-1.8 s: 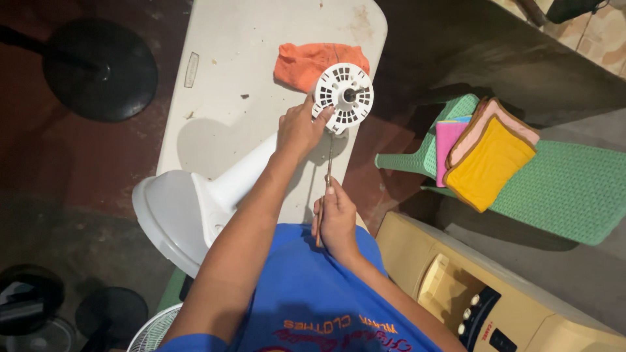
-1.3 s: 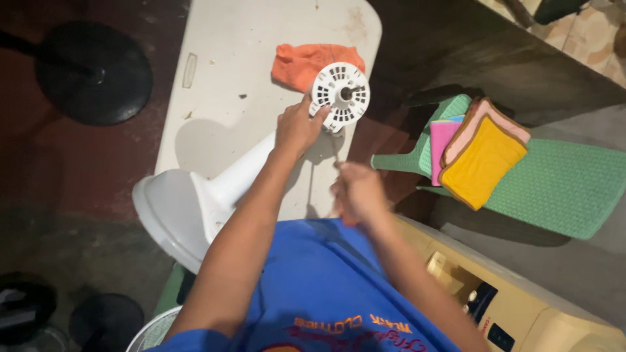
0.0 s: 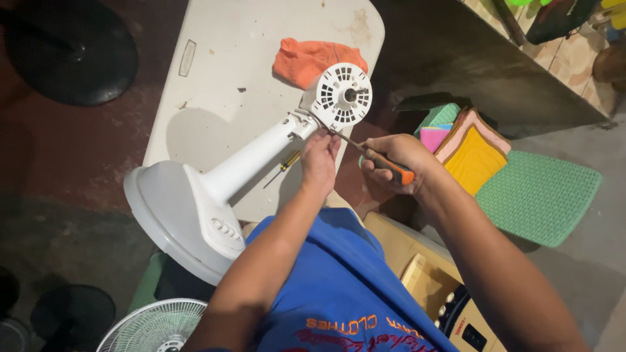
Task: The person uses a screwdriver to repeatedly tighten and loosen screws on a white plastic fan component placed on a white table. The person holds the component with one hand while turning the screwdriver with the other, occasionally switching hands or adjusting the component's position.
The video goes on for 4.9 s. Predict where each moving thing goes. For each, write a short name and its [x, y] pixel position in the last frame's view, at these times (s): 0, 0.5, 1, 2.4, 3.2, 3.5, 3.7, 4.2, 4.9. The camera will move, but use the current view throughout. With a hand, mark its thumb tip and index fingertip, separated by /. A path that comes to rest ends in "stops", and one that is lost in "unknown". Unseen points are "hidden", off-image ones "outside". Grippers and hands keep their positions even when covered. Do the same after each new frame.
orange and black handled screwdriver: [372, 154] [369, 161] [385, 149] [472, 73] [412, 88] [413, 88] [411, 88] [410, 93] [403, 13]
white fan body with motor and grey base: [245, 164] [244, 165] [249, 162] [258, 139] [273, 134] [275, 134] [273, 135] [270, 135] [271, 124]
left hand: [328, 137]/[330, 127] [330, 134]/[329, 129] [335, 133]/[332, 134] [340, 111]/[342, 110] [355, 103]/[338, 107] [357, 103]/[339, 108] [341, 96]/[326, 97] [352, 56]/[337, 47] [348, 53]/[331, 40]
right hand: [370, 141]/[365, 151] [356, 146]/[360, 165] [351, 138]/[355, 148] [422, 50]/[416, 55] [384, 78]/[386, 58] [386, 78]/[387, 57] [385, 80]/[386, 60] [384, 80]/[386, 61] [380, 11]/[373, 9]

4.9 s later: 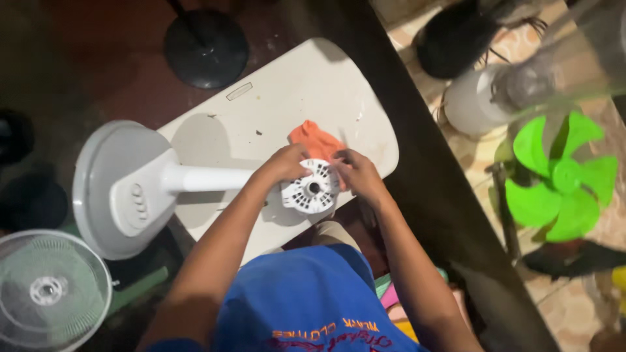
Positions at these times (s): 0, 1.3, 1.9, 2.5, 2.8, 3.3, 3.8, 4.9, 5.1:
orange and black handled screwdriver: [354, 176] [358, 74] [347, 89] [354, 94] [364, 104] [359, 122] [374, 119] stops
white fan body with motor and grey base: [209, 179] [227, 168] stops
left hand: [310, 174]/[307, 158] [331, 135]/[336, 133] [316, 155]/[317, 149] [317, 157]/[319, 153] [318, 156]/[320, 152] [316, 153]/[320, 152] [319, 153]/[322, 152] stops
right hand: [336, 163]/[337, 158] [344, 115]/[340, 121] [331, 125]/[332, 130] [334, 130]/[334, 134] [339, 134]/[339, 138] [335, 143]/[337, 146] [340, 141]/[339, 144] stops

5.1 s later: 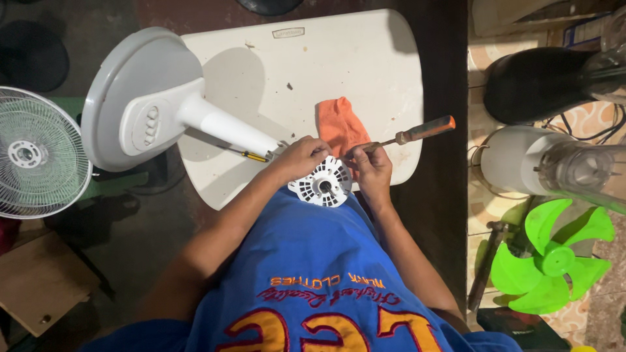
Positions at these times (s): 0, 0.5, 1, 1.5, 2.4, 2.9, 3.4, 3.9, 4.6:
orange and black handled screwdriver: [402, 138] [380, 106] [388, 126] [377, 99] [377, 155] [387, 130] [389, 120] [369, 95] [373, 97]
left hand: [326, 154]/[327, 154] [326, 155]/[326, 154] [325, 154]/[326, 153] [326, 155]/[328, 155] [321, 160]/[329, 152] [326, 175]/[323, 150] [323, 169]/[324, 153] [323, 173]/[326, 158] [327, 172]/[324, 158]
right hand: [358, 149]/[356, 151] [348, 137]/[349, 141] [346, 147]/[347, 150] [347, 134]/[348, 138] [350, 159]/[347, 157] [348, 146]/[348, 151] [350, 143]/[351, 147] [341, 132]/[342, 138] [346, 126]/[346, 131]

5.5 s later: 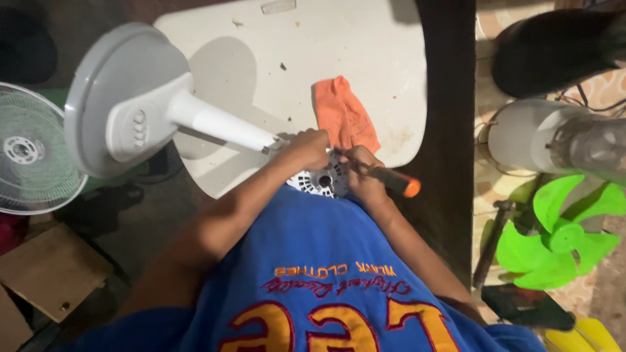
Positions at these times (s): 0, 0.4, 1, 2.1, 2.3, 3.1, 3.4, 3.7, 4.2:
orange and black handled screwdriver: [375, 171] [374, 195] [394, 99] [373, 136] [404, 139] [370, 176] [395, 132] [406, 124] [383, 147]
right hand: [346, 155]/[344, 155] [344, 165]/[345, 162] [355, 126]/[353, 132] [344, 147]/[343, 149] [354, 144]/[349, 148] [351, 160]/[346, 155] [352, 144]/[351, 146] [360, 138]/[358, 144] [349, 149]/[354, 152]

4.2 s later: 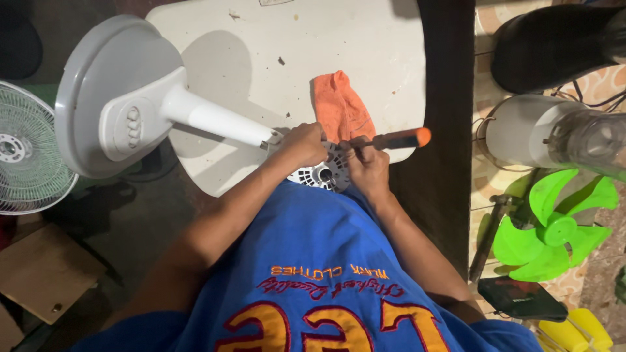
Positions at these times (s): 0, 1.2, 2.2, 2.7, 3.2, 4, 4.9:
orange and black handled screwdriver: [379, 143] [406, 139] [407, 138] [406, 126] [411, 132] [407, 131] [395, 116]
left hand: [328, 158]/[321, 137] [332, 159]/[321, 139] [332, 160]/[338, 145] [332, 157]/[335, 146] [334, 156]/[335, 146] [331, 146]/[323, 145] [409, 133]/[406, 122]
right hand: [346, 144]/[350, 148] [357, 141]/[353, 145] [357, 141]/[354, 145] [358, 136]/[355, 141] [361, 140]/[358, 144] [357, 141]/[353, 144] [344, 152]/[342, 144]

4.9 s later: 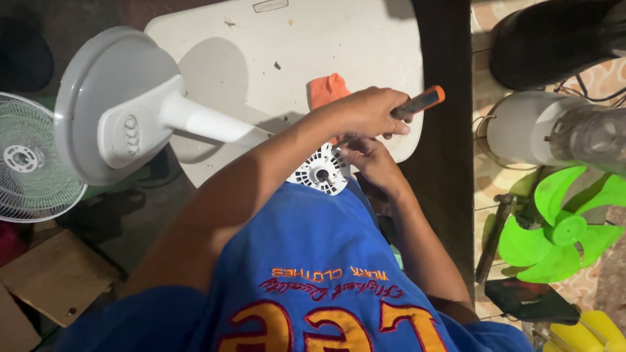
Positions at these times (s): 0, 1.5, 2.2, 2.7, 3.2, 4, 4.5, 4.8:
orange and black handled screwdriver: [393, 115] [382, 109] [380, 110] [383, 121] [382, 118] [399, 127] [429, 188] [418, 212]
white fan body with motor and grey base: [205, 120] [202, 122] [202, 122] [202, 122] [202, 122] [211, 120] [219, 115] [232, 120]
left hand: [407, 131]/[404, 120] [399, 123]/[395, 116] [393, 124]/[391, 116] [398, 135]/[392, 129] [397, 132]/[392, 127] [414, 143]/[399, 131] [388, 133]/[391, 118] [362, 148]/[369, 140]
right hand: [344, 152]/[342, 145] [384, 123]/[395, 112] [377, 110]/[385, 99] [337, 126]/[333, 117] [340, 127]/[331, 120] [358, 168]/[353, 161] [376, 179]/[370, 179] [376, 191]/[372, 186]

